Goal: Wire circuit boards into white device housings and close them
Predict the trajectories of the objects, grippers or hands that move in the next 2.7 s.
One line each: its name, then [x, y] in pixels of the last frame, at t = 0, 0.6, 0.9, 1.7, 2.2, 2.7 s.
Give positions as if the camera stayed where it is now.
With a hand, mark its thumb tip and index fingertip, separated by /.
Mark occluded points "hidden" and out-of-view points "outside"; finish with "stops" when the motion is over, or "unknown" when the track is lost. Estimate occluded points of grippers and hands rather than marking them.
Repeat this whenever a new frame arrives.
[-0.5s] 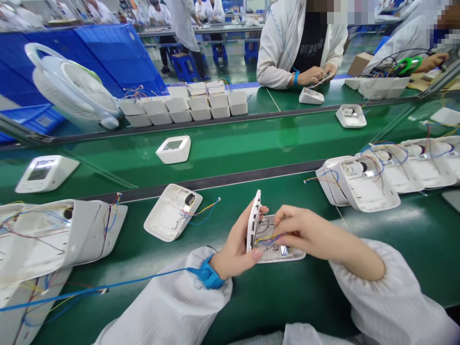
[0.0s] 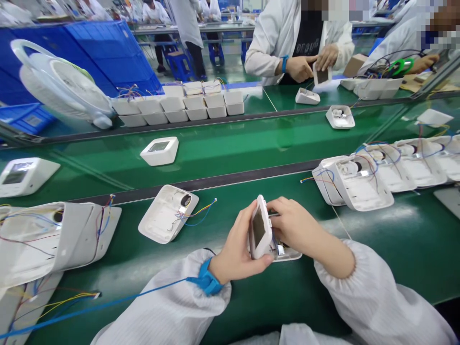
white front panel with display screen: [260, 228] [278, 237] [278, 240] [268, 239] [269, 242] [260, 225]
white device back housing: [282, 244] hidden hidden [261, 224] [266, 225] hidden
left hand: [272, 258]/[257, 203] [277, 273]/[280, 219] [279, 278]/[278, 217] [260, 224]/[258, 231] [261, 230]/[261, 231] [248, 214]/[255, 213]
right hand: [269, 224]/[268, 229] [278, 200]/[270, 198] [263, 211]/[259, 204] [269, 212]/[268, 196] [268, 214]/[269, 205] [263, 211]/[265, 198]

